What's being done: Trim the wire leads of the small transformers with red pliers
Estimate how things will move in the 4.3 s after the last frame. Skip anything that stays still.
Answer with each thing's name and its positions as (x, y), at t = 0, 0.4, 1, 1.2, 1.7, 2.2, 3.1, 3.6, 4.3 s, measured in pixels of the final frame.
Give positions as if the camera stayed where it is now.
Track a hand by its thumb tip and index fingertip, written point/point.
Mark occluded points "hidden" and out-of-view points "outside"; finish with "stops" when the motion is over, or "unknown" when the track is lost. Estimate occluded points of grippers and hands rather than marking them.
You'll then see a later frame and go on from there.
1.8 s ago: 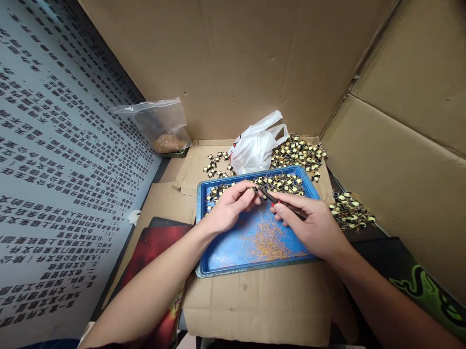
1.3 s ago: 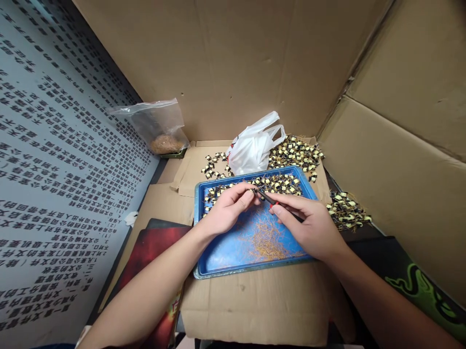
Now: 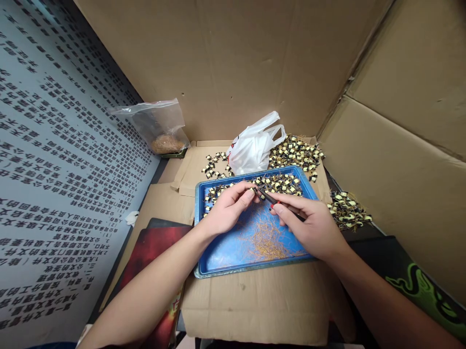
red-handled pliers: (275, 203) (275, 203) (276, 204) (275, 206) (274, 202) (276, 203) (274, 202) (293, 206) (297, 208)
small yellow and black transformer: (255, 190) (255, 192) (256, 194) (256, 195) (255, 191) (256, 193) (254, 192) (261, 201) (271, 204)
left hand: (256, 193)/(260, 197) (257, 195)/(260, 195) (259, 198)/(260, 199) (260, 198)/(258, 206) (257, 194)/(260, 197) (258, 197)/(260, 196) (257, 194)/(259, 201) (264, 203)/(263, 216) (262, 212)/(274, 198)
right hand: (276, 207)/(266, 195) (275, 207)/(265, 195) (275, 207)/(265, 196) (275, 209)/(266, 199) (273, 208)/(265, 195) (273, 206)/(265, 196) (273, 207)/(264, 195) (274, 208)/(270, 204) (271, 210)/(275, 205)

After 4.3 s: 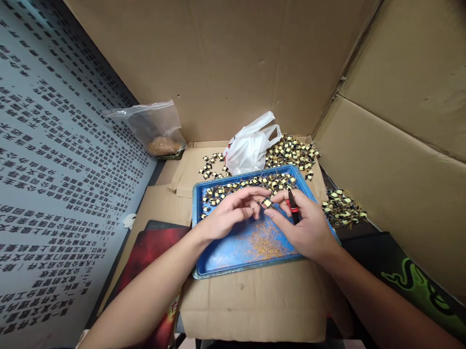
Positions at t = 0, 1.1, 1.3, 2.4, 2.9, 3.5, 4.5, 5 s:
red-handled pliers: (293, 207) (290, 207) (288, 208) (294, 203) (294, 201) (295, 201) (299, 209) (301, 199)
left hand: (258, 211)/(270, 197) (266, 206)/(275, 200) (265, 204)/(271, 198) (270, 213)/(271, 213) (269, 209)/(270, 205) (273, 217)/(267, 215) (268, 210)/(265, 209) (267, 209)/(266, 207)
right hand: (268, 210)/(272, 204) (267, 209)/(272, 211) (266, 209)/(269, 209) (272, 204)/(270, 203) (273, 201)/(273, 206) (273, 203)/(277, 210) (277, 207)/(276, 208) (282, 203)/(276, 193)

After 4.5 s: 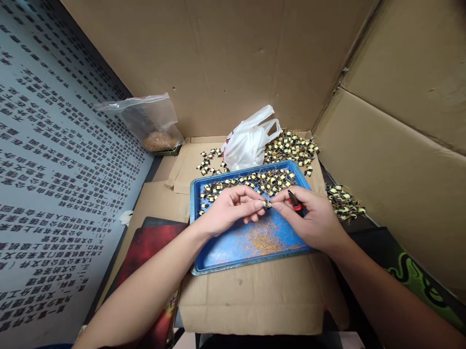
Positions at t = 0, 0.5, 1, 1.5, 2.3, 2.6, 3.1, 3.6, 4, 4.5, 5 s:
red-handled pliers: (297, 205) (299, 195) (300, 197) (300, 205) (294, 196) (298, 196) (296, 200) stops
right hand: (275, 203)/(274, 204) (280, 199)/(274, 189) (277, 200)/(274, 196) (278, 200)/(275, 201) (276, 201)/(271, 199) (277, 201)/(275, 203) (270, 209)/(273, 204) (275, 202)/(282, 208) (271, 204)/(277, 208) (273, 204)/(274, 209) (276, 202)/(278, 209)

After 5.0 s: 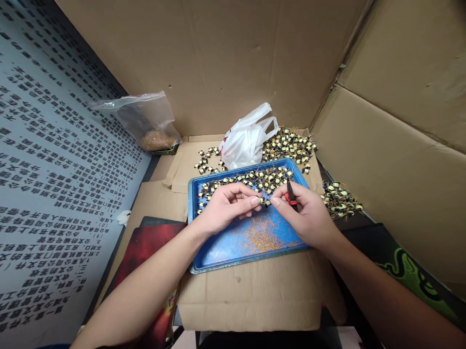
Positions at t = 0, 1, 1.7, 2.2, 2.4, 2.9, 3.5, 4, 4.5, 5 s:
right hand: (273, 200)/(275, 207) (271, 200)/(276, 209) (273, 194)/(279, 203) (274, 195)/(274, 195) (273, 195)/(276, 197) (274, 194)/(274, 196) (278, 198)/(275, 200) (279, 199)/(276, 201) (275, 197)/(277, 201) (271, 201)/(270, 202)

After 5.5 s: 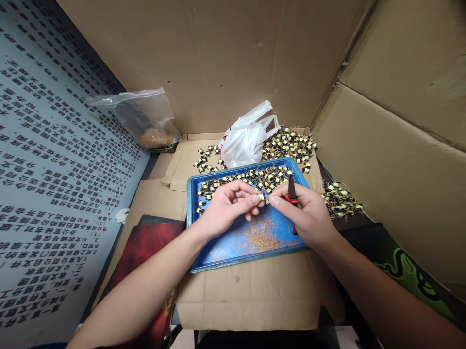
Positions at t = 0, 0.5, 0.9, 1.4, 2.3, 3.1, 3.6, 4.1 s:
left hand: (263, 199)/(259, 197) (263, 200)/(259, 199) (262, 200)/(259, 198) (261, 197)/(258, 197) (262, 200)/(252, 216) (263, 200)/(253, 217) (260, 199)/(247, 215) (259, 198)/(247, 214)

